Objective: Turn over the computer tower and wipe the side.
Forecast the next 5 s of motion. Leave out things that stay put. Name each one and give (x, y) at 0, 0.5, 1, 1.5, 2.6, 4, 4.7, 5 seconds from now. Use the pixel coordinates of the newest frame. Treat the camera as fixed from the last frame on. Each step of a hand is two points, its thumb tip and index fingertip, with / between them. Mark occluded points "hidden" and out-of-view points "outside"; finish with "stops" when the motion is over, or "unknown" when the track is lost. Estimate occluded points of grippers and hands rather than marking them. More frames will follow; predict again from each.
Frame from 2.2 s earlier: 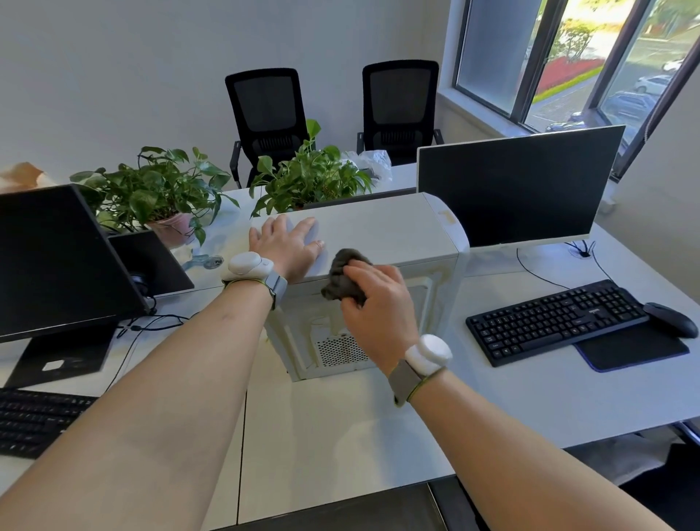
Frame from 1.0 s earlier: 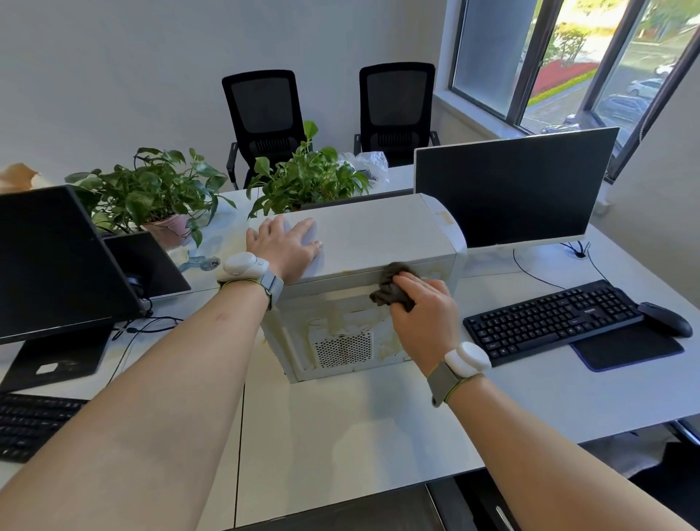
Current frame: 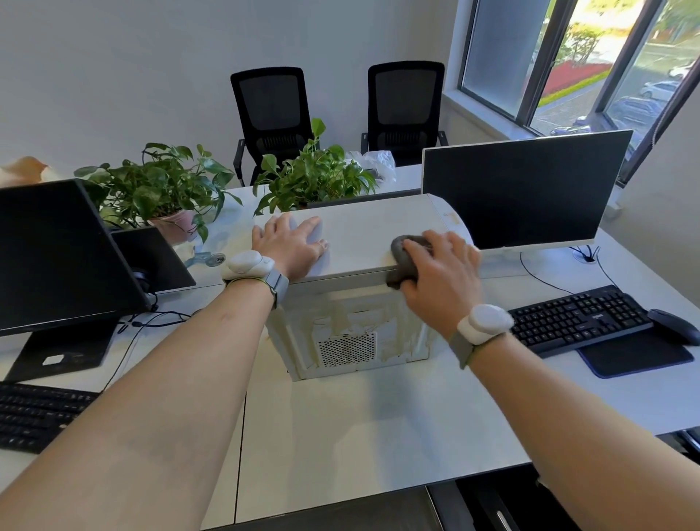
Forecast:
dark gray cleaning cloth: (407, 261) (386, 221) (367, 246) (364, 238) (445, 282) (385, 317) (337, 294) (291, 305)
left hand: (320, 238)/(314, 217) (321, 237)/(314, 218) (319, 239)/(314, 218) (319, 237)/(313, 217) (321, 238)/(316, 219) (321, 239)/(315, 219) (307, 235)/(312, 225) (302, 244)/(311, 227)
right hand: (410, 280)/(410, 254) (382, 232)/(383, 209) (359, 215)/(359, 225) (336, 259)/(341, 248) (449, 290)/(442, 278) (390, 294)/(390, 281) (322, 297)/(352, 278) (280, 313)/(298, 285)

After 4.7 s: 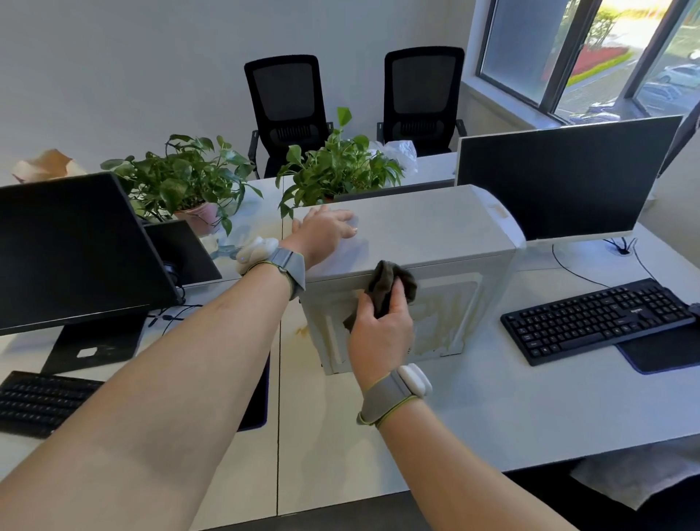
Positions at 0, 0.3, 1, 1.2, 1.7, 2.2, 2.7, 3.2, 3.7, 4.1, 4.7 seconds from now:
dark gray cleaning cloth: (384, 289) (337, 301) (313, 374) (310, 356) (309, 361) (324, 332) (338, 320) (351, 333) (345, 334) (362, 326) (418, 310)
left hand: (349, 229)/(350, 218) (347, 237)/(351, 220) (346, 243)/(362, 223) (343, 247)/(361, 221) (339, 246)/(359, 221) (339, 248)/(362, 226) stops
right hand: (369, 292)/(398, 272) (326, 308)/(343, 280) (326, 363)/(324, 352) (310, 341)/(320, 341) (318, 351)/(317, 347) (348, 308)/(343, 306) (342, 315)/(353, 299) (363, 330)/(368, 312) (347, 334)/(362, 316) (365, 320)/(383, 308) (418, 311)/(435, 298)

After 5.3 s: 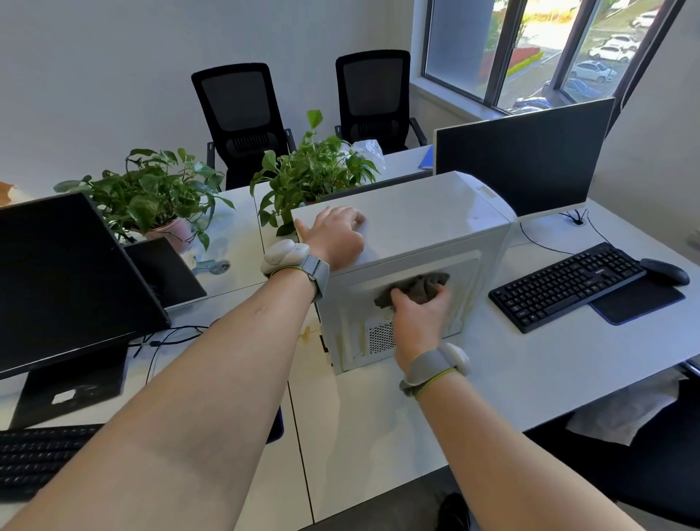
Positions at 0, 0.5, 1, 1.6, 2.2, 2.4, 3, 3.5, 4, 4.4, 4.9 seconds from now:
dark gray cleaning cloth: (413, 290) (426, 308) (485, 255) (483, 292) (492, 265) (503, 283) (473, 302) (474, 295) (471, 310) (473, 321) (505, 329)
left hand: (346, 244)/(366, 221) (382, 236)/(376, 218) (432, 218)/(413, 203) (438, 221)/(422, 206) stops
right hand: (395, 289)/(425, 283) (420, 313)/(433, 299) (480, 256)/(491, 245) (488, 285)/(487, 283) (492, 259)/(495, 254) (510, 281)/(509, 277) (469, 301)/(481, 299) (472, 301)/(476, 284) (480, 309)/(480, 302) (476, 318)/(471, 312) (513, 327)/(508, 319)

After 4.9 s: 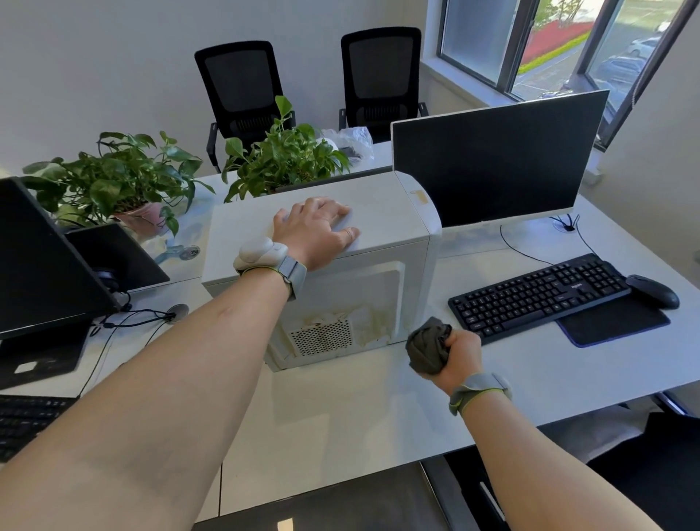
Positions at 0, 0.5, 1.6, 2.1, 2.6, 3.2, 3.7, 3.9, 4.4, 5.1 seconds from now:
dark gray cleaning cloth: (429, 346) (410, 358) (419, 347) (411, 346) (366, 367) (379, 354) (385, 356) (395, 350) (303, 370) (270, 368)
left hand: (355, 226)/(346, 207) (354, 226)/(346, 208) (355, 226)/(349, 211) (355, 225)/(349, 210) (354, 226)/(350, 210) (355, 224)/(351, 209) (344, 217)/(339, 195) (303, 220)/(308, 203) (293, 228)/(299, 213) (291, 228)/(298, 213)
right hand: (439, 345)/(432, 336) (409, 353)/(409, 351) (430, 330)/(425, 335) (407, 359)/(418, 351) (379, 367)/(369, 370) (367, 361)/(390, 350) (386, 357)/(393, 351) (387, 353)/(396, 351) (297, 378)/(301, 372) (275, 370)/(280, 369)

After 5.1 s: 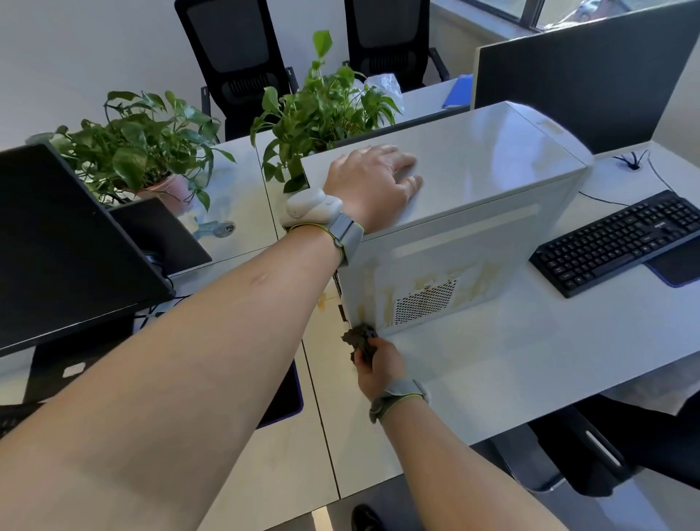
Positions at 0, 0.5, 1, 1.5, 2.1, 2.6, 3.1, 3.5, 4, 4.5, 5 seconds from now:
dark gray cleaning cloth: (361, 342) (361, 316) (415, 343) (395, 348) (380, 329) (386, 300) (444, 300) (454, 259) (519, 254) (384, 300) (462, 267)
right hand: (369, 343)/(370, 341) (362, 313)/(355, 308) (426, 335)/(403, 323) (401, 348)/(403, 346) (375, 322)/(389, 324) (386, 301)/(387, 295) (454, 301)/(443, 285) (439, 260)/(462, 242) (513, 256)/(534, 241) (381, 317)/(382, 281) (449, 277)/(465, 259)

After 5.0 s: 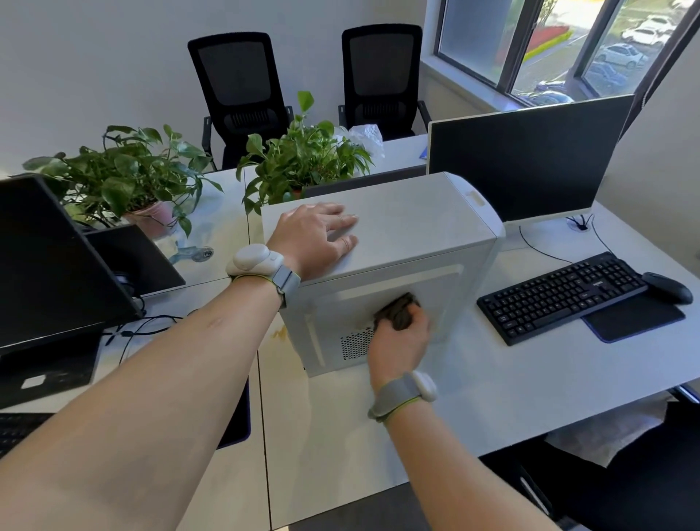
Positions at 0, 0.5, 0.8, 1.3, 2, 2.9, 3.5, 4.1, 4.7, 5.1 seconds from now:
dark gray cleaning cloth: (396, 313) (428, 316) (338, 339) (368, 328) (412, 295) (400, 323) (435, 354) (471, 296) (433, 341) (474, 293)
left hand: (355, 233)/(357, 213) (355, 233)/(356, 214) (355, 233)/(355, 214) (355, 233)/(356, 215) (353, 234)/(355, 216) (377, 221)/(363, 211) stops
right hand: (383, 321)/(400, 305) (416, 321)/(430, 304) (331, 346)/(331, 336) (353, 331)/(359, 319) (408, 290)/(424, 283) (396, 324)/(407, 310) (437, 356)/(437, 349) (480, 310)/(478, 289) (433, 346)/(433, 339) (487, 303)/(483, 284)

